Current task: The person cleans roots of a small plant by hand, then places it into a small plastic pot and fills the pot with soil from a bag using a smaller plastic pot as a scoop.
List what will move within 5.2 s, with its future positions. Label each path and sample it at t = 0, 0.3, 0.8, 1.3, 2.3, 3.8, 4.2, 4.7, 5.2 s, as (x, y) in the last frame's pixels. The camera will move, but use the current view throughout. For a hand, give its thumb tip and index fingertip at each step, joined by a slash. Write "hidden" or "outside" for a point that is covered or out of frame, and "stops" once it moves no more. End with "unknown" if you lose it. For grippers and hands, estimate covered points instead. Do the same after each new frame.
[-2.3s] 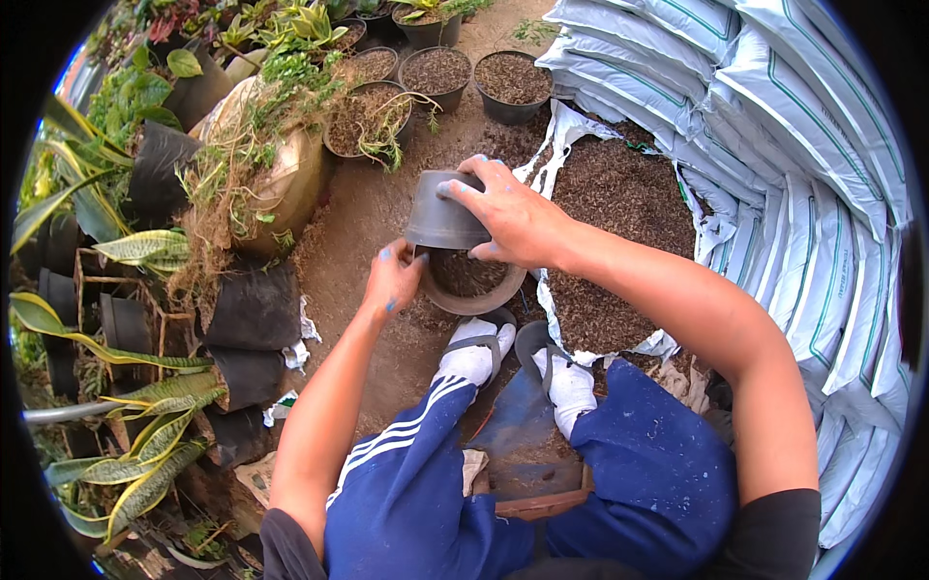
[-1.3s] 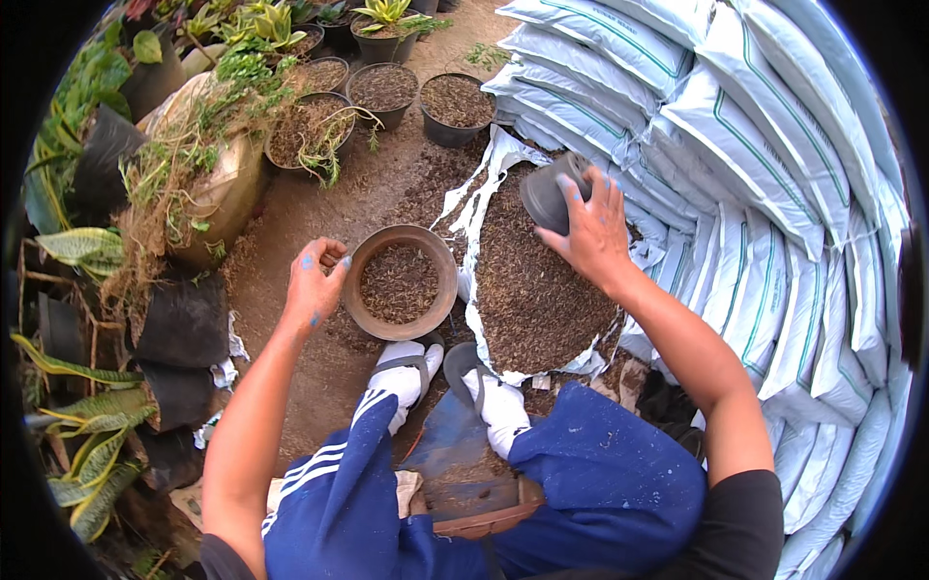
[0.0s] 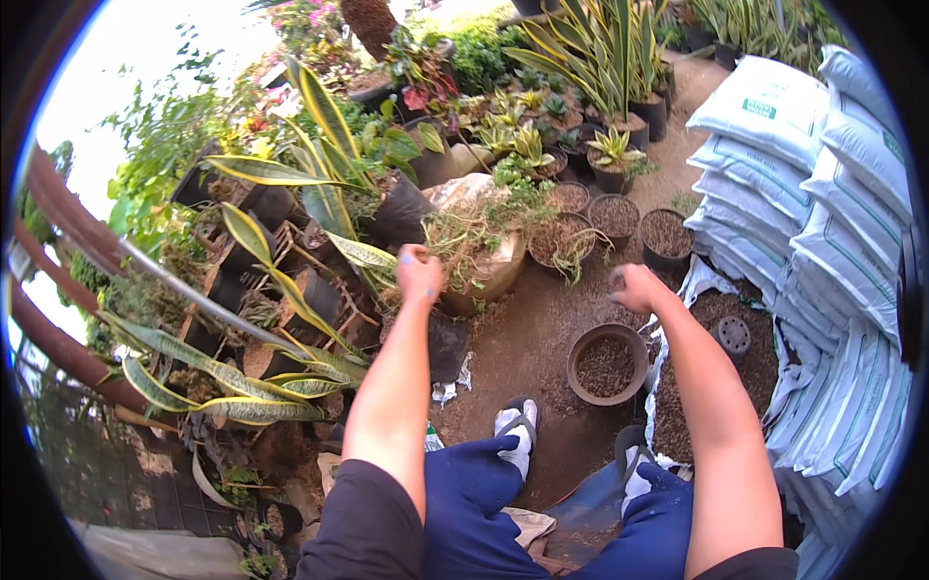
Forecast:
small green plant with roots: hidden hidden (431, 242) (429, 225) (406, 180) (579, 245) (611, 257) (643, 240) (677, 256)
left hand: (430, 255)/(423, 250) (418, 242)/(410, 248) (424, 242)/(422, 242) (413, 220)/(409, 221) (371, 185)/(365, 188) (570, 234)/(577, 223) (592, 231)/(591, 233) (626, 222)/(629, 214) (650, 246)/(653, 240)
right hand: (612, 300)/(614, 283) (532, 286)/(537, 273) (498, 287)/(505, 281) (508, 291)/(513, 280) (474, 293)/(454, 260) (590, 239)/(584, 248) (621, 264)/(616, 276) (655, 258)/(642, 247) (689, 224)/(673, 230)

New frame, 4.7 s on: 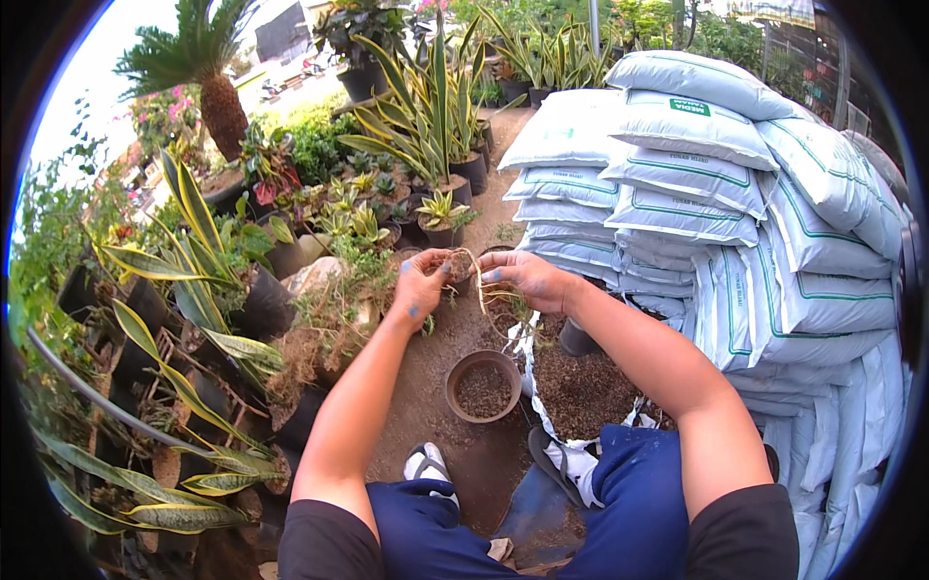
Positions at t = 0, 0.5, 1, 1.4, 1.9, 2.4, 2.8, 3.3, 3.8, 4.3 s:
small green plant with roots: (472, 268) (505, 272) (507, 283) (494, 305) (503, 310) (496, 298) (490, 307) (500, 309) (501, 304) (498, 300)
left hand: (455, 260)/(456, 254) (480, 272)/(482, 268) (502, 286)/(502, 277) (486, 310)/(485, 308) (487, 305)/(488, 296) (466, 284)/(478, 290) (448, 277)/(453, 275) (474, 289)/(473, 285) (471, 280)/(473, 279) (472, 270)/(474, 272)
right hand: (484, 276)/(472, 272) (507, 243)/(496, 253) (506, 277)/(505, 279) (498, 306)/(497, 306) (497, 305)/(495, 311) (485, 278)/(487, 293) (472, 290)/(458, 293) (486, 292)/(482, 288) (481, 282)/(475, 290) (476, 279)/(476, 283)

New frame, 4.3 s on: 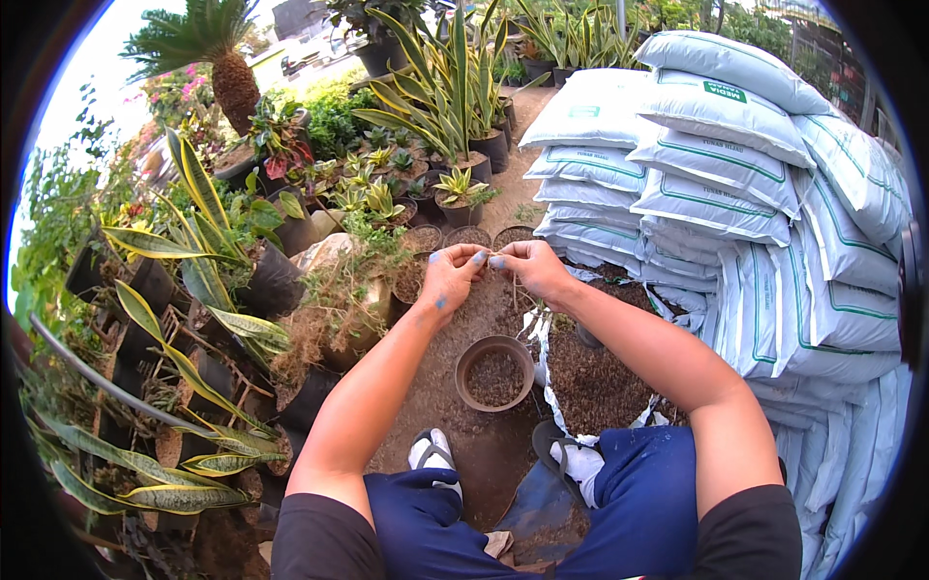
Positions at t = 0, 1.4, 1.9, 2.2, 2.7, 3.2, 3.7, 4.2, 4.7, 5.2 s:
small green plant with roots: (514, 284) (521, 304) (526, 307) (522, 302) (484, 324) (392, 341) (379, 333) (389, 321) (380, 320) (374, 326)
left hand: (487, 252)/(489, 254) (503, 279)/(506, 284) (499, 279)/(500, 275) (494, 272)/(492, 270) (443, 306)/(438, 302) (366, 335)/(362, 337) (332, 337)/(323, 315) (325, 317)/(318, 306) (303, 301)/(304, 306) (282, 307)/(285, 307)
right hand: (490, 261)/(491, 266) (504, 280)/(502, 281) (508, 287)/(508, 294) (510, 276)/(505, 283) (461, 308)/(464, 313) (391, 339)/(388, 333) (379, 313)/(376, 312) (386, 292)/(384, 292) (380, 297)/(378, 294) (363, 310)/(360, 306)

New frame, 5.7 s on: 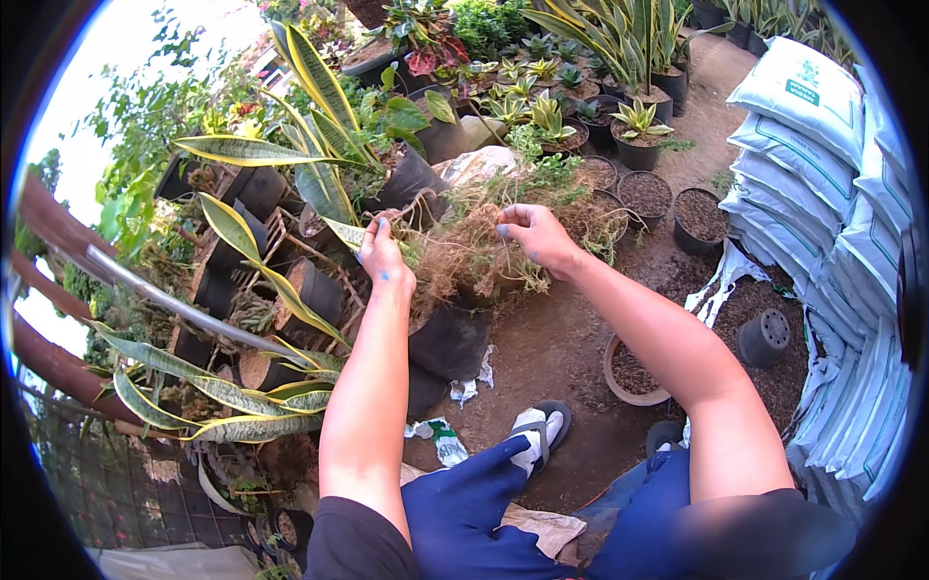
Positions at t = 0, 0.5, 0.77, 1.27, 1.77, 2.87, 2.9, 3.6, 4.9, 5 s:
small green plant with roots: (512, 254) (509, 227) (500, 214) (533, 230) (579, 232) (633, 228) (634, 229) (661, 230) (679, 335) (679, 334)
left hand: (383, 216)/(386, 210) (338, 190)/(335, 186) (406, 176)/(407, 166) (510, 190)/(512, 160) (553, 184)/(561, 173) (638, 204)/(633, 184) (642, 203)/(637, 183) (664, 222)/(662, 213) (652, 404)/(639, 335) (653, 402)/(641, 339)
right hand: (496, 229)/(495, 222) (491, 182)/(485, 172) (504, 173)/(498, 165) (535, 202)/(535, 194) (601, 225)/(594, 219) (651, 204)/(645, 194) (650, 205)/(643, 196) (665, 219)/(653, 216) (681, 347)/(680, 343) (682, 346)/(682, 343)

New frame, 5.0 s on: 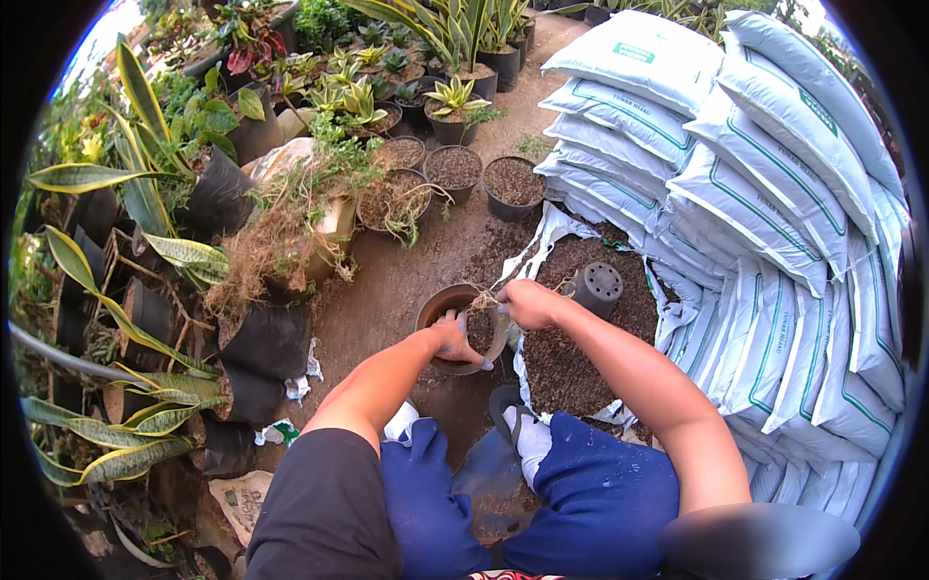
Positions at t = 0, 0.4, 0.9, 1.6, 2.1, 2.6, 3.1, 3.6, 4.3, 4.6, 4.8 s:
small green plant with roots: (496, 300) (499, 304) (498, 302) (491, 299) (465, 315) (506, 310) (508, 315) (480, 338) (459, 292) stops
left hand: (485, 370)/(464, 311) (485, 373)/(459, 321) (485, 376)/(459, 321) (489, 376)/(455, 323) (476, 388)/(457, 344) (423, 342)/(423, 315) (456, 365)/(445, 354) (429, 327)/(431, 325) (438, 297)/(434, 281) (491, 282)/(496, 270) (525, 331)/(528, 319)
right hand: (501, 311)/(502, 308) (505, 316)/(500, 308) (510, 314)/(501, 303) (498, 309)/(500, 298) (474, 320)/(475, 320) (465, 323)/(466, 323) (474, 345)/(481, 344) (456, 331)/(468, 325) (447, 251)/(447, 238) (561, 276)/(562, 240) (593, 311)/(598, 260)

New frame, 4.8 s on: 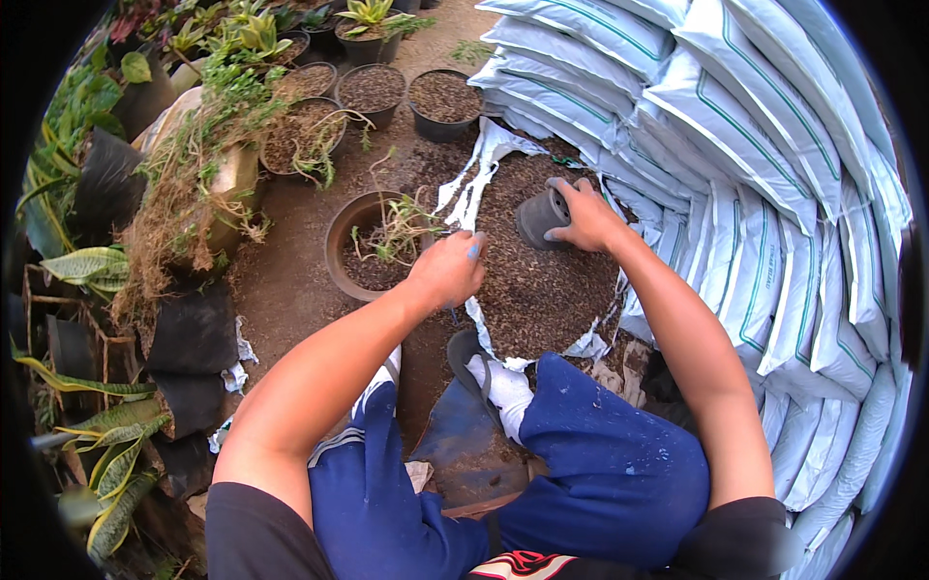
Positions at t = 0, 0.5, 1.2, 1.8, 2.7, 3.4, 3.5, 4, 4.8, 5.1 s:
small black plastic pot: (544, 219) (618, 252) (594, 278) (592, 277) (582, 271) (573, 242) (571, 238) (572, 185) (472, 184) (465, 181)
small green plant with roots: (393, 232) (393, 232) (393, 232) (393, 232) (393, 232) (393, 232) (393, 232) (393, 232) (411, 221) (405, 243)
left hand: (475, 267)/(476, 254) (499, 281)/(501, 260) (528, 281)/(530, 247) (535, 249)/(539, 217) (556, 250)/(554, 233) (449, 198)/(445, 196) (411, 192)/(412, 191) (373, 264)/(356, 237) (423, 246)/(386, 215) (397, 259)/(398, 245)
right hand: (551, 237)/(552, 180) (624, 268)/(643, 235) (577, 270)/(615, 256) (573, 259)/(595, 248) (577, 240)/(583, 255) (598, 238)/(585, 216) (601, 236)/(586, 215) (603, 180)/(579, 179) (504, 178)/(481, 160) (499, 179)/(482, 162)

